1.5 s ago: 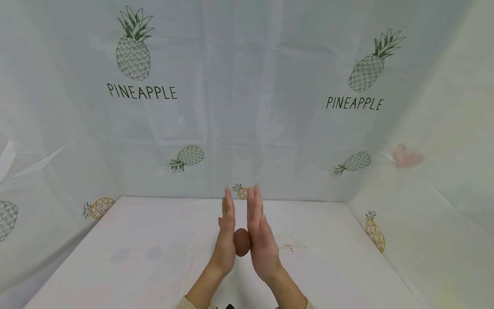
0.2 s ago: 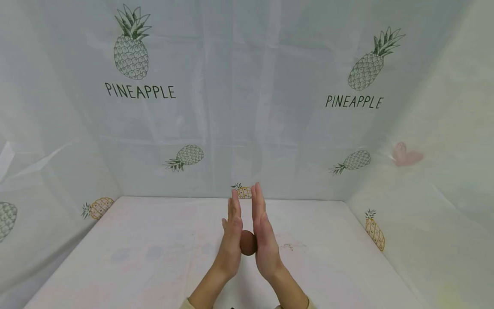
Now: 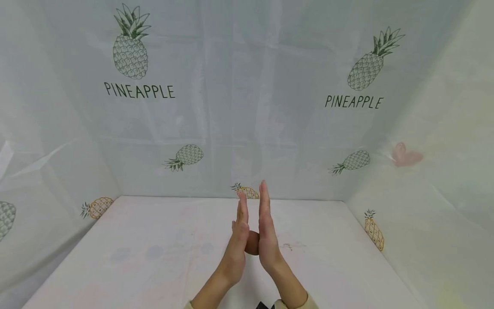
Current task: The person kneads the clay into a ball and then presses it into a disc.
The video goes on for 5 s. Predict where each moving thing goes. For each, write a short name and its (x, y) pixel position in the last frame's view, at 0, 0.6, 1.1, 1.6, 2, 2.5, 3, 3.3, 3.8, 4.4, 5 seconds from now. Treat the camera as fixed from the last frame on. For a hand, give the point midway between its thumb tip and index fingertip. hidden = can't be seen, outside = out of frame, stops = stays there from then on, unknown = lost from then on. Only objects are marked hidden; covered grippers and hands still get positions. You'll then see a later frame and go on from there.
brown clay ball: (252, 243) (231, 243) (237, 236) (241, 239) (223, 242) (236, 239) (241, 238) (226, 240) (239, 238) (245, 239) (229, 239)
left hand: (242, 210) (213, 197) (221, 199) (228, 203) (206, 196) (224, 201) (226, 203) (209, 198) (227, 202) (236, 209) (213, 199)
right hand: (266, 197) (243, 204) (255, 195) (251, 195) (236, 206) (252, 201) (253, 196) (238, 205) (260, 197) (257, 194) (251, 199)

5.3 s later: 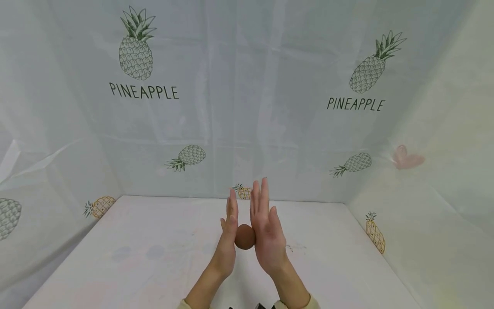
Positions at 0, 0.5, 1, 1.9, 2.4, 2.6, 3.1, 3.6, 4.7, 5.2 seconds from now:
brown clay ball: (245, 237) (238, 240) (229, 239) (228, 243) (240, 240) (242, 240) (226, 242) (241, 240) (229, 240) (251, 240)
left hand: (232, 206) (228, 204) (217, 198) (215, 198) (228, 203) (232, 205) (213, 198) (229, 205) (214, 199) (237, 210)
right hand: (271, 193) (249, 199) (249, 203) (240, 205) (259, 197) (258, 197) (240, 203) (260, 195) (252, 200) (271, 192)

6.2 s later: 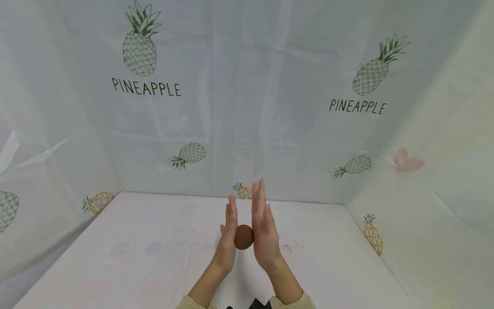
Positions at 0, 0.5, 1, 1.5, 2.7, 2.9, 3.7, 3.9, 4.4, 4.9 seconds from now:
brown clay ball: (244, 237) (242, 240) (232, 237) (246, 238) (247, 239) (240, 239) (249, 238) (248, 239) (234, 238) (250, 239)
left hand: (232, 207) (232, 206) (219, 202) (235, 207) (239, 208) (231, 203) (239, 209) (240, 209) (223, 202) (242, 210)
right hand: (266, 194) (250, 198) (250, 198) (258, 196) (259, 195) (249, 199) (263, 193) (257, 196) (249, 198) (261, 194)

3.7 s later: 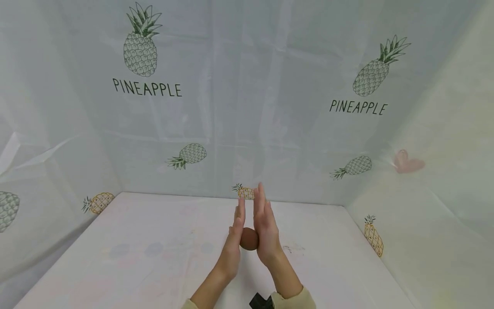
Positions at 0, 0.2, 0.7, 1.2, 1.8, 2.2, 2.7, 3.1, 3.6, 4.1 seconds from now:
brown clay ball: (249, 239) (248, 240) (234, 239) (250, 239) (236, 239) (252, 241) (233, 241) (238, 239) (247, 238) (230, 239)
left hand: (239, 210) (241, 209) (224, 202) (242, 210) (227, 204) (244, 211) (221, 201) (226, 205) (236, 206) (216, 199)
right hand: (264, 194) (257, 197) (249, 199) (261, 195) (250, 198) (266, 192) (246, 200) (257, 196) (261, 195) (245, 202)

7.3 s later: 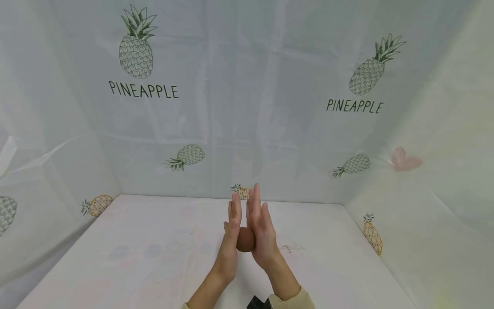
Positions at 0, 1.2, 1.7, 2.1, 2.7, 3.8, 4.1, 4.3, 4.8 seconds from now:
brown clay ball: (245, 239) (247, 240) (237, 242) (229, 240) (247, 240) (236, 239) (243, 241) (241, 240) (228, 243)
left hand: (233, 208) (239, 210) (227, 204) (216, 201) (237, 210) (227, 205) (236, 208) (232, 207) (215, 201)
right hand: (260, 195) (262, 193) (242, 200) (244, 200) (260, 195) (251, 197) (257, 194) (251, 197) (237, 203)

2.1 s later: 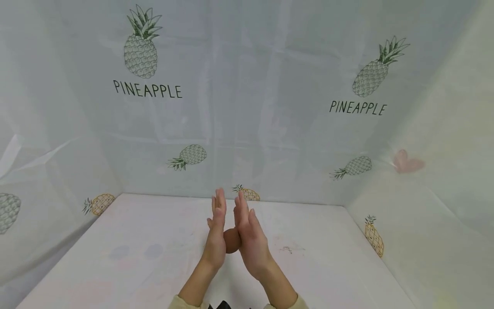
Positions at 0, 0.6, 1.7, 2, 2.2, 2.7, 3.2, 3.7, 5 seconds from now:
brown clay ball: (232, 240) (249, 241) (239, 240) (246, 241) (244, 241) (231, 243) (245, 241) stops
left hand: (219, 201) (240, 210) (230, 205) (239, 208) (236, 207) (218, 201) (234, 208) (232, 206) (230, 206)
right hand: (247, 200) (263, 195) (254, 197) (260, 195) (254, 197) (241, 204) (258, 196) (248, 200) (250, 199)

